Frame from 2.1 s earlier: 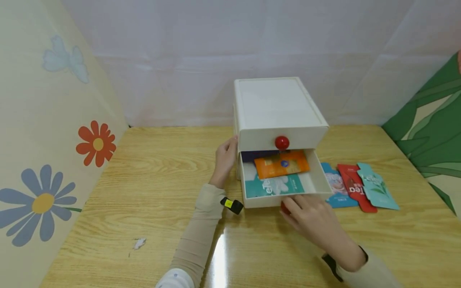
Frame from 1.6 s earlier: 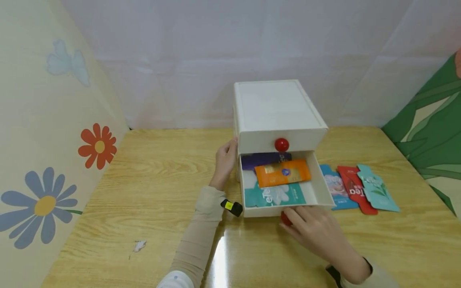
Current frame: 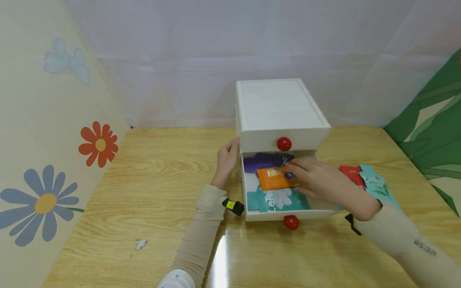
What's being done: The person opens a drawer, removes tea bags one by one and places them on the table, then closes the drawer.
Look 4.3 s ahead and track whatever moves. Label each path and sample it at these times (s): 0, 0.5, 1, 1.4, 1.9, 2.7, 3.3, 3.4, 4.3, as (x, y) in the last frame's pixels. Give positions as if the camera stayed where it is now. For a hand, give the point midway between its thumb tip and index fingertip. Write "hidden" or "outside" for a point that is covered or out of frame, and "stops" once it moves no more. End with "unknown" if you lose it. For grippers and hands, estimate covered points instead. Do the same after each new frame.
orange tea bag: (283, 176) (283, 177) (283, 176) (289, 176) (317, 174) (374, 165) (394, 172) (396, 174) hidden
right hand: (298, 180) (295, 177) (297, 180) (305, 181) (334, 183) (387, 174) (406, 184) (408, 189) unknown

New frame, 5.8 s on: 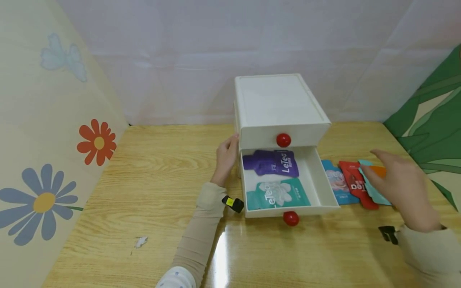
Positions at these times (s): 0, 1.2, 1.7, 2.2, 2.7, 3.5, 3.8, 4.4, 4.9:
teal tea bag with white flower: (278, 194) (278, 194) (276, 195) (275, 194) (276, 194) (277, 185) (282, 178) (300, 172) (340, 172)
right hand: (378, 161) (296, 180) (285, 184) (283, 188) (285, 189) (287, 177) (294, 171) (316, 165) (361, 162)

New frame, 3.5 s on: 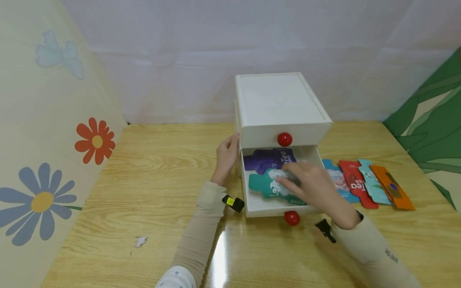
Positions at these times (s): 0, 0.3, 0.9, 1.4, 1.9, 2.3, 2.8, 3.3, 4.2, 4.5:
teal tea bag with white flower: (278, 185) (284, 178) (302, 171) (342, 171) (368, 181) (367, 189) (357, 207) (354, 210) (355, 223) (355, 223)
right hand: (289, 177) (296, 170) (318, 164) (362, 162) (394, 167) (390, 181) (375, 196) (377, 199) (334, 177) (317, 173)

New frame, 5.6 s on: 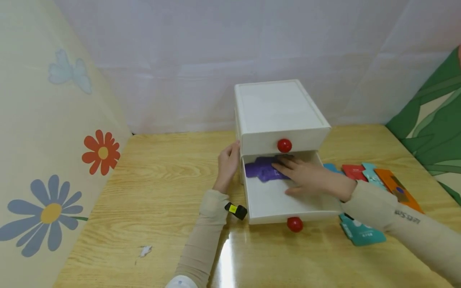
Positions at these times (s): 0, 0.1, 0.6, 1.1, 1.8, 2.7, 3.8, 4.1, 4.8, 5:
purple tea bag: (273, 169) (274, 171) (277, 179) (280, 177) (284, 175) (292, 175) (341, 162) (356, 171) (367, 203) (367, 206)
right hand: (289, 178) (290, 179) (294, 184) (296, 179) (301, 177) (314, 183) (362, 172) (372, 172) (387, 198) (389, 200)

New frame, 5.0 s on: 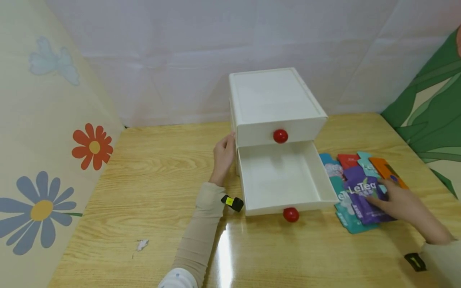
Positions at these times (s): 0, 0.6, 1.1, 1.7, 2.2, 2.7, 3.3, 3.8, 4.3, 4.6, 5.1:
right hand: (384, 189) (385, 191) (370, 183) (345, 196) (316, 216) (298, 222) (294, 222) (295, 220) (294, 214) (293, 210) (291, 201)

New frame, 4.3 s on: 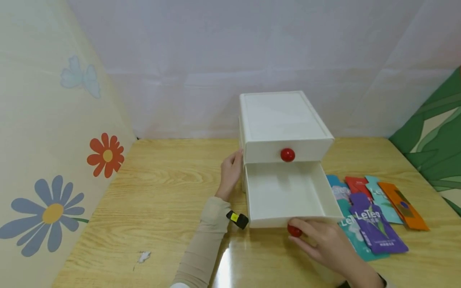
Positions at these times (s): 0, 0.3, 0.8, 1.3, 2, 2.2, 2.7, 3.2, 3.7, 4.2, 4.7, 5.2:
white drawer with red knob: (292, 199) (291, 197) (290, 192) (288, 188) (286, 181) (284, 180) (282, 175) (280, 172) (279, 169) stops
left hand: (252, 150) (252, 150) (252, 150) (252, 150) (253, 152) (252, 151) (253, 152) (252, 150) (251, 150) (250, 149) (263, 157) (263, 159)
right hand: (299, 233) (298, 228) (297, 219) (294, 209) (291, 195) (290, 192) (286, 180) (285, 176) (285, 175) (286, 177) (281, 190) (279, 191)

